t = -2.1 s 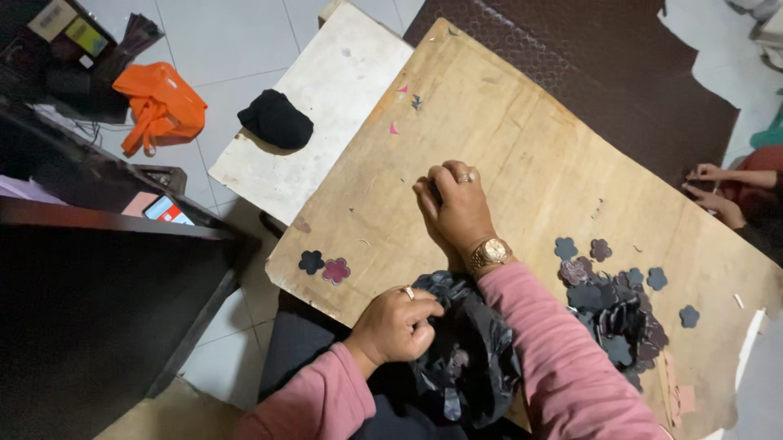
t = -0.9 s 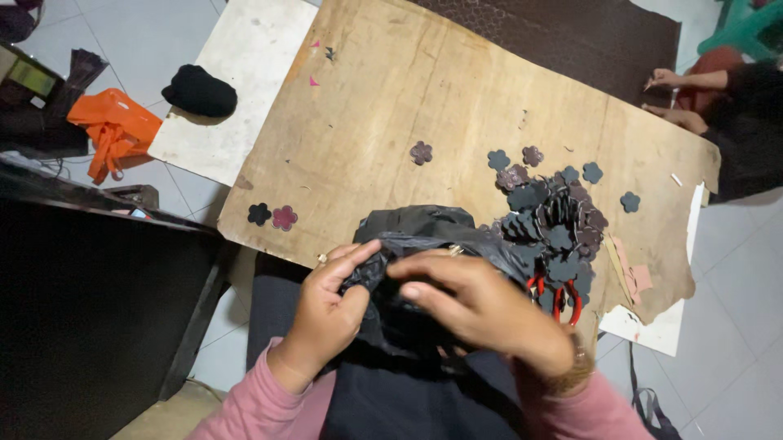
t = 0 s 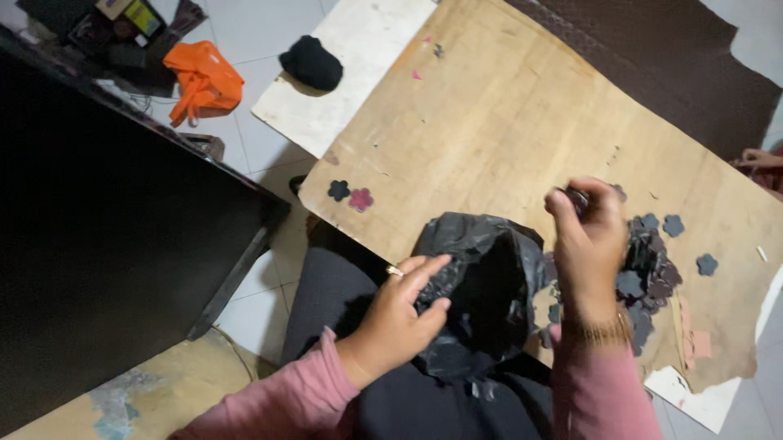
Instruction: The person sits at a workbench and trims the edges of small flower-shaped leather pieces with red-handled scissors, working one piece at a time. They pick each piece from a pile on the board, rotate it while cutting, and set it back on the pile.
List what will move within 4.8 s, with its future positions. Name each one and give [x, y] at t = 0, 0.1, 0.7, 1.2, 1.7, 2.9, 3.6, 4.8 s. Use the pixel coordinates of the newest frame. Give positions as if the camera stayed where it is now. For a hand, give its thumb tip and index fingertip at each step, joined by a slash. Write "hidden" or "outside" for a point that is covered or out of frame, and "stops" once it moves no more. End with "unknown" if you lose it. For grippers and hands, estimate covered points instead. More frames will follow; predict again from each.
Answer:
black plastic bag: [475, 293] [477, 295] [525, 250] [426, 57] [412, 79] [400, 85] [400, 85] [412, 40]
left hand: [445, 303]/[445, 256] [443, 298]/[448, 255] [463, 211]/[479, 158] [406, 67]/[396, 8] [447, 139]/[421, 94] [557, 252]/[546, 175] [315, 187]/[304, 165] [454, 94]/[407, 38]
right hand: [552, 196]/[571, 183] [549, 296]/[571, 290] [554, 311]/[570, 298] [551, 395]/[559, 390] [544, 390]/[556, 387] [555, 330]/[644, 309] [634, 370]/[665, 377] [578, 304]/[637, 297]

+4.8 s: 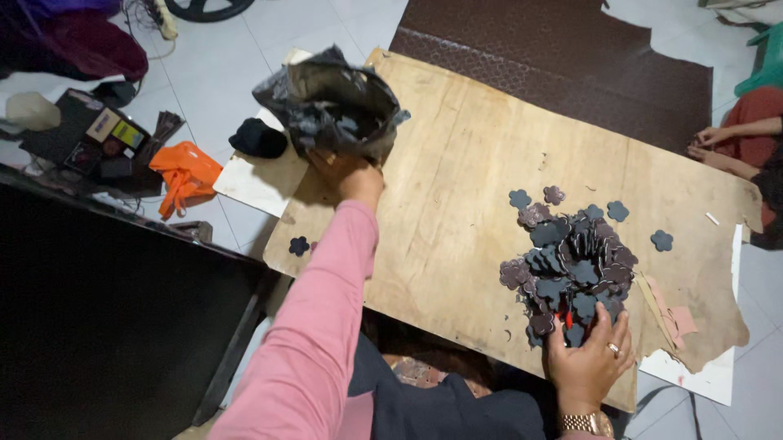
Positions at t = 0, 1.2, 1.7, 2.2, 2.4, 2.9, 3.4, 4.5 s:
red-handled scissors: [568, 315] [568, 315] [568, 315] [568, 315] [568, 315] [568, 315] [567, 329] [647, 351]
brown leather flower piece: [514, 273] [514, 273] [514, 273] [514, 273] [518, 271] [513, 269] [516, 282] [507, 302]
left hand: [385, 145]/[331, 110] [374, 242]/[311, 214] [344, 261]/[310, 228] [475, 276]/[476, 255] [519, 282]/[518, 260] [507, 274]/[509, 265] [510, 291]/[514, 263] [509, 302]/[510, 292]
right hand: [553, 312]/[605, 292] [551, 305]/[602, 293] [556, 313]/[608, 302] [560, 334]/[590, 329] [555, 343]/[589, 323] [610, 318]/[629, 310] [565, 342]/[588, 329] [635, 374]/[652, 366]

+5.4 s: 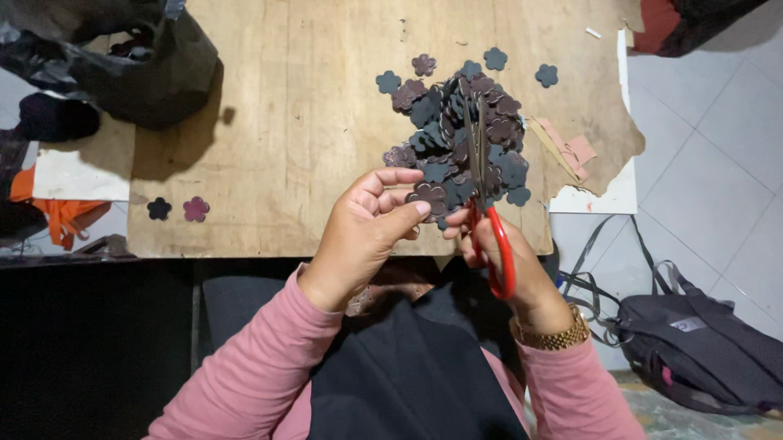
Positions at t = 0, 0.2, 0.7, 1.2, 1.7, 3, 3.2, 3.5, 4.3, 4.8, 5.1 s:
red-handled scissors: [482, 196] [488, 181] [472, 181] [469, 186] [436, 242] [425, 246] [423, 247] [423, 250] [421, 244] [421, 245] [425, 249]
brown leather flower piece: [427, 200] [422, 200] [412, 199] [410, 191] [412, 188] [411, 197] [409, 200] [413, 207] stops
left hand: [421, 205]/[418, 177] [421, 202]/[417, 177] [411, 204]/[407, 185] [407, 198]/[406, 166] [401, 196]/[395, 161] [402, 208]/[376, 147] [395, 211]/[365, 146] [399, 215]/[366, 148] [398, 212]/[369, 151] [404, 214]/[377, 154] [405, 216]/[384, 162]
right hand: [485, 220]/[453, 221] [510, 179]/[444, 202] [529, 191]/[429, 212] [498, 212]/[437, 208] [461, 298]/[411, 243] [448, 311]/[399, 262] [458, 313]/[396, 266] [455, 316]/[397, 266] [453, 306]/[396, 274] [451, 304]/[395, 270] [462, 309]/[396, 263]

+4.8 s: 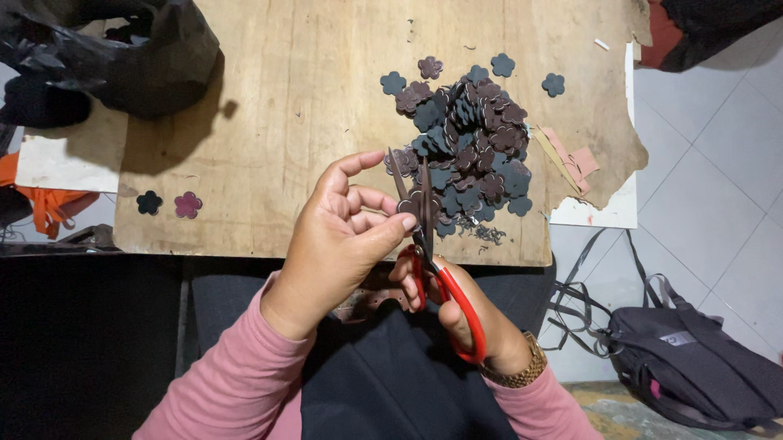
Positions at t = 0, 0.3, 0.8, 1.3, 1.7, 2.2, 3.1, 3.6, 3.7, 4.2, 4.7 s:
red-handled scissors: [426, 252] [429, 257] [437, 255] [436, 252] [435, 250] [429, 250] [437, 255] [443, 257] [443, 257] [441, 256] [436, 255]
brown leather flower piece: [418, 209] [420, 210] [426, 204] [425, 202] [422, 200] [415, 206] [422, 215] [431, 226] [430, 227] stops
left hand: [408, 219]/[382, 156] [409, 221]/[388, 164] [412, 219]/[391, 174] [414, 217]/[391, 173] [413, 215]/[391, 166] [409, 216]/[390, 165] [416, 221]/[407, 218] [424, 229]/[421, 223] [424, 228]/[421, 222] [423, 228]/[418, 222] [419, 224]/[415, 224]
right hand: [455, 315]/[396, 275] [467, 321]/[396, 268] [454, 324]/[397, 247] [448, 317]/[402, 260] [451, 315]/[402, 266] [451, 313]/[401, 274] [467, 316]/[405, 256] [477, 321]/[408, 256] [475, 320]/[408, 263] [464, 316]/[403, 270] [452, 316]/[404, 265]

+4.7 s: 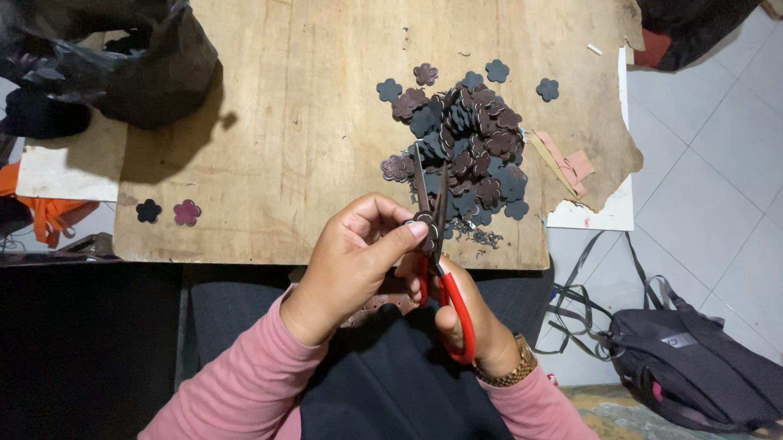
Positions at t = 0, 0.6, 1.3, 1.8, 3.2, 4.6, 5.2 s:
red-handled scissors: [434, 259] [436, 258] [433, 257] [431, 254] [429, 255] [427, 238] [441, 241]
brown leather flower piece: [421, 230] [425, 231] [423, 227] [418, 226] [412, 227] [395, 205] [390, 199]
left hand: [417, 228]/[413, 229] [419, 228]/[413, 230] [419, 223]/[413, 226] [412, 220]/[409, 221] [407, 220]/[403, 220] [400, 211]/[405, 197] [390, 205]/[394, 190]
right hand: [451, 319]/[402, 269] [446, 319]/[405, 269] [440, 312]/[406, 272] [444, 310]/[403, 274] [442, 301]/[404, 278] [400, 293]/[429, 264] [425, 304]/[428, 256]

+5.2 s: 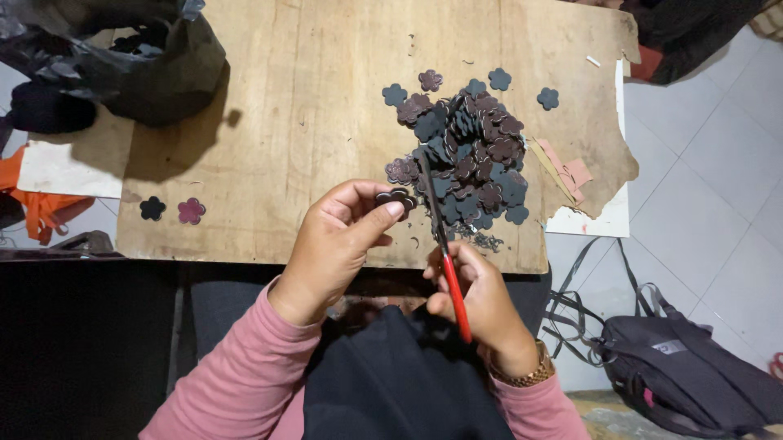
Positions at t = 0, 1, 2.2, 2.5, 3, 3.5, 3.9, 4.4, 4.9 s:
red-handled scissors: [443, 244] [433, 265] [431, 260] [429, 259] [430, 260] [429, 260] [434, 266] stops
brown leather flower piece: [395, 202] [419, 216] [417, 218] [415, 217] [420, 219] [422, 221] [427, 223] [427, 224] [423, 218]
left hand: [396, 207]/[399, 193] [402, 219]/[383, 185] [405, 222]/[383, 188] [405, 221]/[383, 189] [407, 223]/[385, 191] [409, 228]/[387, 195] [409, 229]/[389, 197] [409, 229]/[388, 197] [401, 225]/[383, 193]
right hand: [427, 306]/[430, 259] [468, 331]/[406, 274] [474, 324]/[412, 291] [466, 318]/[408, 290] [462, 322]/[407, 286] [457, 323]/[403, 283] [477, 331]/[404, 287] [478, 329]/[401, 274] [467, 329]/[403, 273]

